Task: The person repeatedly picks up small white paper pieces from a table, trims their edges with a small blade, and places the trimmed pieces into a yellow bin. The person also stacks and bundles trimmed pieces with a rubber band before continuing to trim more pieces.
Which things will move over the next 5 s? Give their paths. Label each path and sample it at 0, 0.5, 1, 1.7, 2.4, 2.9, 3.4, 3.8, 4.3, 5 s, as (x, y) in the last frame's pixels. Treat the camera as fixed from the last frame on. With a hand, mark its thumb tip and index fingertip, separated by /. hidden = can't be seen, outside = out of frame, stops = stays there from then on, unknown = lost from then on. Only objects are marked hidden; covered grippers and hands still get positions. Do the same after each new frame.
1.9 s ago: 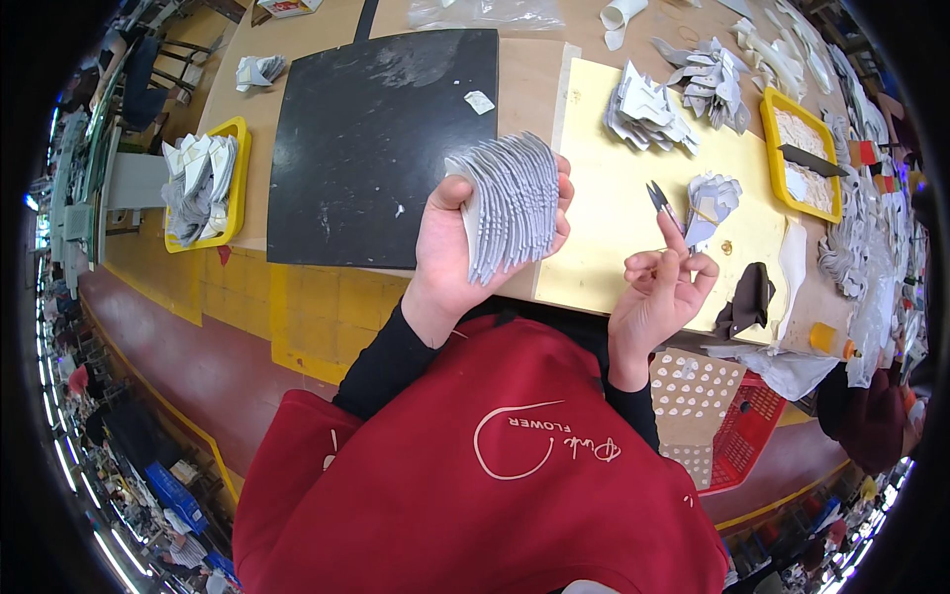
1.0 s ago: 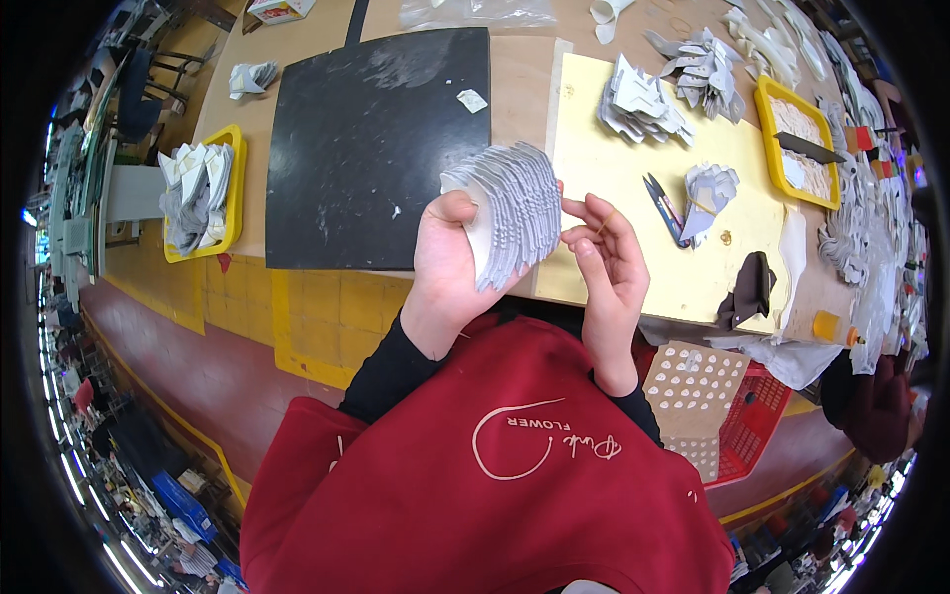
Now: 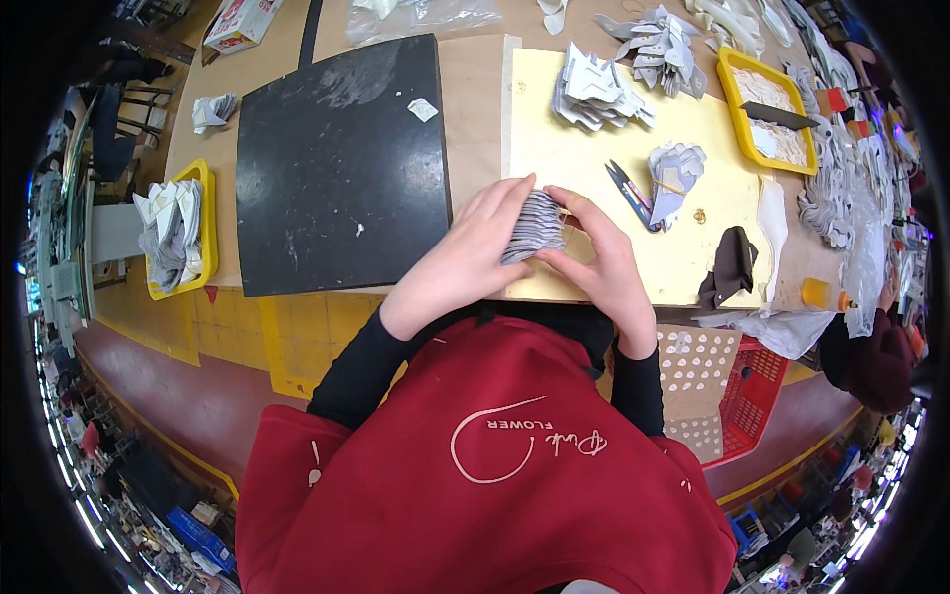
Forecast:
stack of grey-white cut pieces: (534, 224) (531, 237) (530, 240) (480, 188) (505, 195) (501, 250) (512, 295) (507, 265) (518, 253) (521, 201)
yellow rubber band: (570, 220) (553, 270) (545, 273) (536, 216) (550, 219) (552, 235) (528, 253) (505, 277) (527, 249) (509, 203)
left hand: (531, 261)/(533, 180) (518, 259)/(527, 197) (514, 266)/(534, 233) (475, 232)/(448, 202) (501, 245)/(493, 168) (473, 290)/(501, 222) (487, 317)/(517, 262) (492, 282)/(512, 241) (499, 263)/(511, 236) (518, 237)/(503, 179)
right hand: (542, 257)/(552, 192) (535, 265)/(549, 203) (529, 269)/(543, 205) (550, 270)/(564, 241) (604, 196)/(570, 154) (567, 203)/(509, 190) (544, 311)/(497, 263) (535, 289)/(492, 231) (522, 306)/(497, 235) (570, 202)/(578, 185)

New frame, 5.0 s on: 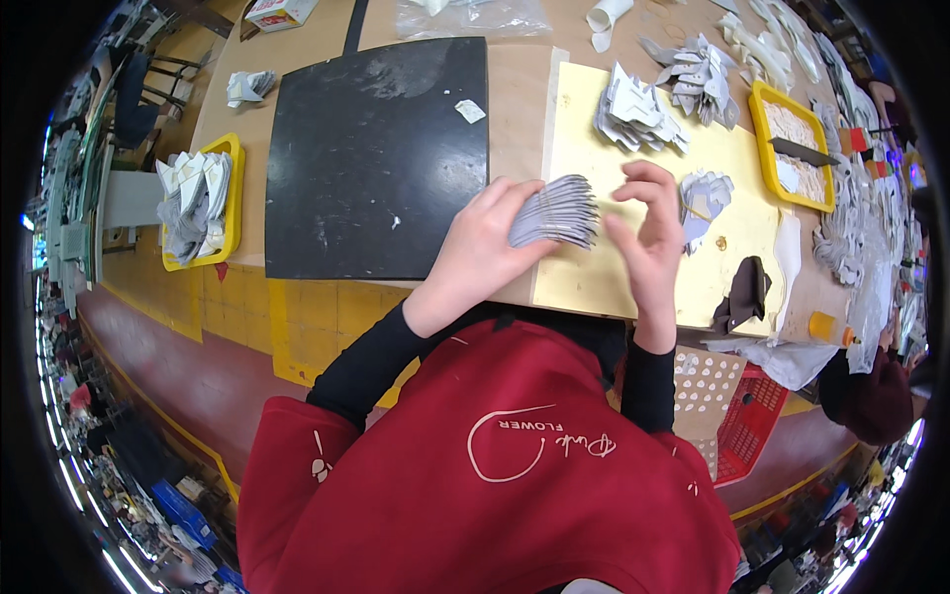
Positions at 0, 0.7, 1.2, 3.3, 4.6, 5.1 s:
stack of grey-white cut pieces: (557, 212) (225, 179) (170, 223) hidden hidden hidden
stack of grey-white cut pieces: (638, 114) (638, 114) (638, 114) (589, 133) (560, 167) (602, 222)
left hand: (550, 246)/(541, 189) (227, 174)/(231, 162) (152, 219)/(162, 208) (602, 137)/(592, 119) (560, 166)/(546, 136) (579, 236)/(575, 148)
right hand: (604, 218)/(613, 203) (591, 218)/(587, 210) (584, 217)/(579, 213) (629, 133)/(630, 113) (560, 182)/(610, 146) (599, 242)/(619, 196)

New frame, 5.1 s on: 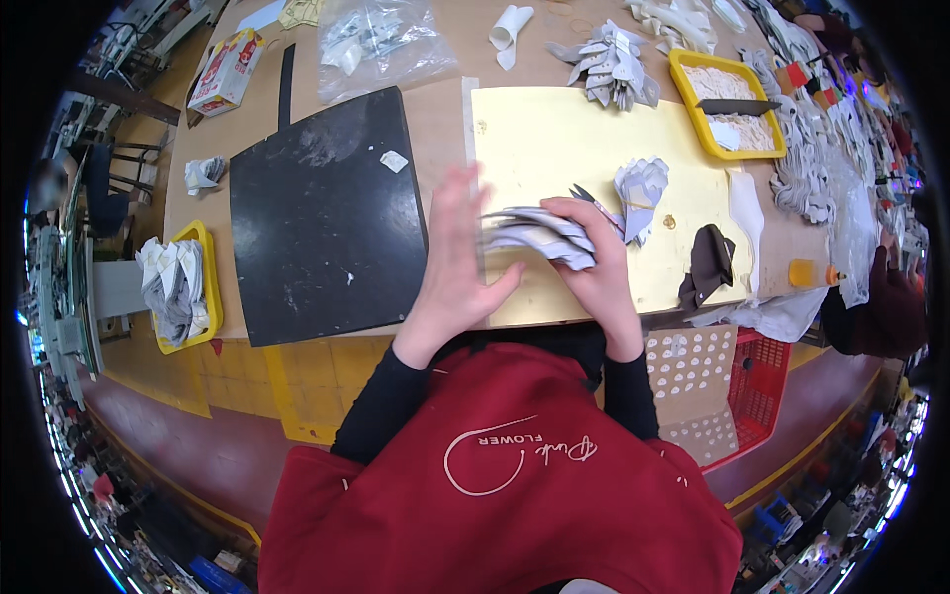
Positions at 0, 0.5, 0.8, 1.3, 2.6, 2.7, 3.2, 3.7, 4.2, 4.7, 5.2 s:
stack of grey-white cut pieces: (537, 235) (543, 251) (532, 247) (502, 223) (502, 258) (503, 258) (487, 235) (458, 234) (445, 242) (435, 238) (431, 240)
yellow rubber band: (669, 221) (669, 221) (669, 221) (669, 221) (669, 221) (669, 221) (670, 220) (501, 349) hidden hidden hidden
left hand: (516, 254)/(487, 174) (530, 266)/(540, 212) (533, 258)/(525, 205) (516, 247)/(493, 170) (514, 273)/(498, 198) (515, 274)/(504, 201) (504, 229)/(491, 202) (398, 187)/(478, 181) (382, 195)/(469, 187) (383, 196)/(444, 187) (377, 202)/(433, 190)
right hand: (540, 254)/(548, 205) (514, 284)/(582, 199) (549, 234)/(583, 179) (565, 224)/(584, 176) (495, 238)/(495, 194) (505, 240)/(506, 196) (675, 230)/(679, 226) (534, 355)/(530, 346) (545, 454)/(552, 437) (579, 458)/(580, 451) (614, 499)/(610, 485)

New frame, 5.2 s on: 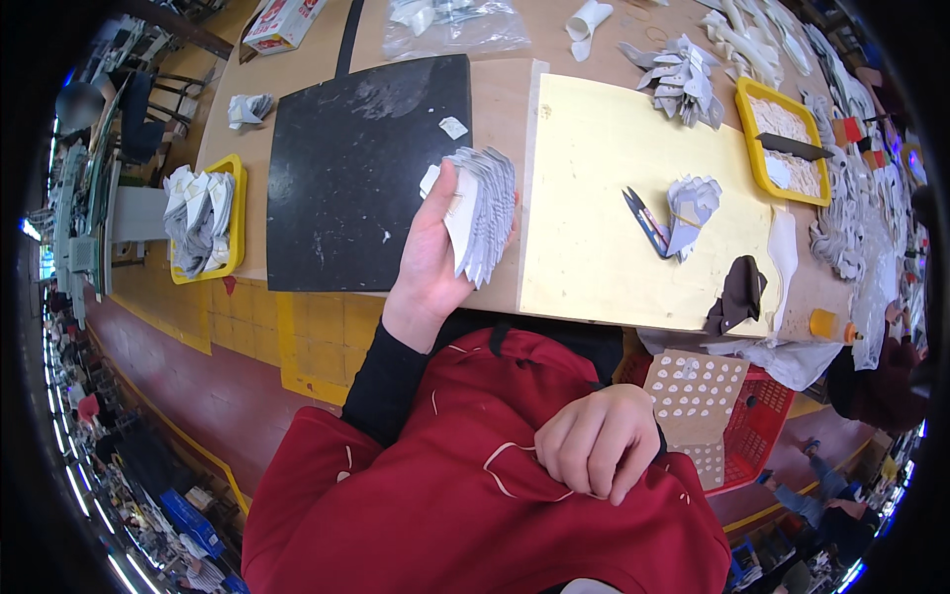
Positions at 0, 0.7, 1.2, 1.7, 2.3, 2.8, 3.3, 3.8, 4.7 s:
stack of grey-white cut pieces: (481, 212) (480, 211) (541, 209) (552, 232) (548, 217) (557, 237) (555, 264) (536, 223) (559, 290)
yellow rubber band: hidden (605, 508) (660, 267) (579, 246) (572, 231) (620, 226) (613, 292) (576, 328) (581, 318)
left hand: (433, 163)/(491, 164) (454, 169)/(495, 166) (568, 235)/(543, 183) (542, 267)/(537, 186) (542, 241)/(529, 188) (558, 258)/(549, 219) (524, 257)/(567, 257) (516, 211)/(547, 218) (549, 280)/(568, 290)
right hand: (614, 508)/(612, 493) (633, 485)/(616, 491) (605, 283)/(652, 208) (547, 263)/(576, 193) (547, 237)/(570, 182) (624, 252)/(657, 201) (555, 351)/(623, 225) (593, 451)/(584, 396) (624, 401)/(622, 378)

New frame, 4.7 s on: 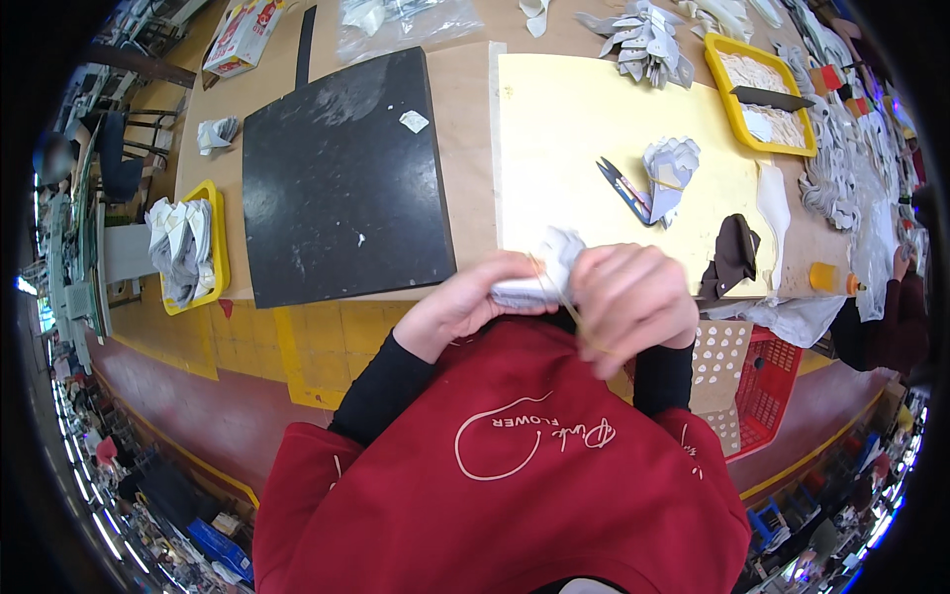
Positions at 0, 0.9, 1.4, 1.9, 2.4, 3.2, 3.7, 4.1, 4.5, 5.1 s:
stack of grey-white cut pieces: (543, 270) (530, 311) (413, 187) (182, 264) hidden hidden hidden hidden hidden hidden
small bundle of grey-white pieces: (669, 172) (669, 172) (669, 172) (669, 172) (669, 172) (669, 172) (669, 172) (671, 169) (523, 204) (495, 225)
yellow rubber band: (564, 297) (518, 281) (407, 191) hidden hidden hidden hidden hidden hidden hidden
yellow rubber band: (667, 186) (667, 186) (667, 186) (667, 186) (667, 186) (667, 186) (667, 186) (670, 187) (545, 242) (527, 252)
left hand: (532, 261)/(554, 270) (514, 306)/(539, 296) (425, 211)/(402, 174) (196, 265)/(179, 268) (170, 275)/(158, 288) (227, 201)/(217, 182) (305, 189)/(298, 164) (351, 185)/(350, 160) (540, 225)/(530, 158) (497, 207)/(506, 174)
right hand: (619, 380)/(614, 355) (529, 309)/(518, 294) (587, 230)/(579, 211) (538, 239)/(534, 235) (530, 304)/(517, 278) outside outside (658, 187)/(698, 149) (542, 253)/(553, 181) (552, 247)/(559, 245)

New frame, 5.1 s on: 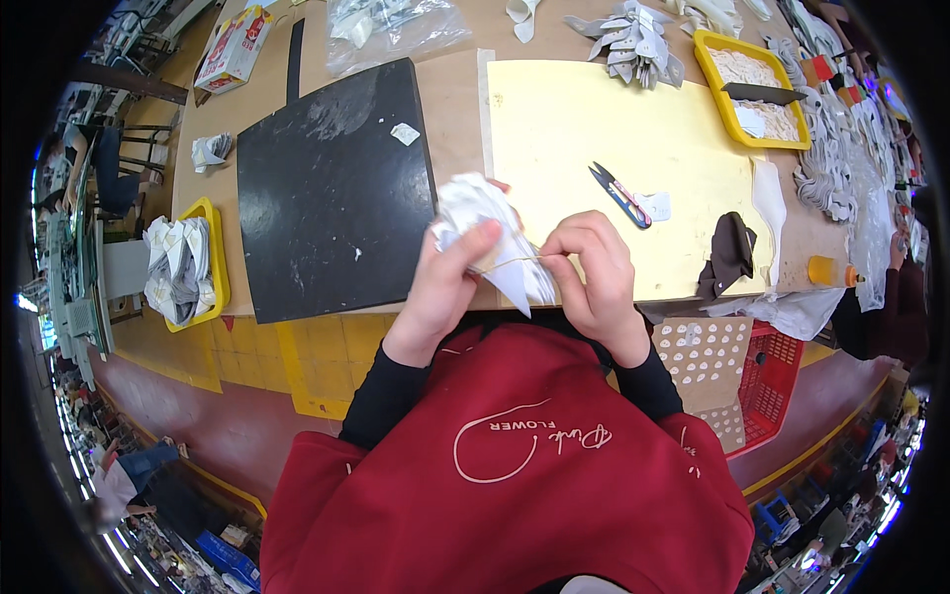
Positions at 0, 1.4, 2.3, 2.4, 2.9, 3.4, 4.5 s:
small bundle of grey-white pieces: (487, 238) (523, 228) (533, 235) (517, 222) (577, 123) (579, 139) (579, 135)
small bundle of grey-white pieces: (212, 150) (212, 150) (212, 150) (212, 150) (214, 146) (253, 125) (482, 231)
yellow rubber band: (520, 261) (668, 203) stops
left hand: (487, 220)/(495, 185) (495, 208)/(507, 187) (548, 263)/(526, 185) (536, 253)/(511, 173) (249, 106)/(229, 109) (232, 148)/(243, 103) (422, 234)/(479, 212)
right hand: (544, 257)/(551, 254) (563, 239)/(574, 215) (526, 248)/(528, 200) (517, 238)/(519, 194) (586, 149)/(582, 94) (579, 182)/(591, 106) (598, 166)/(593, 137)

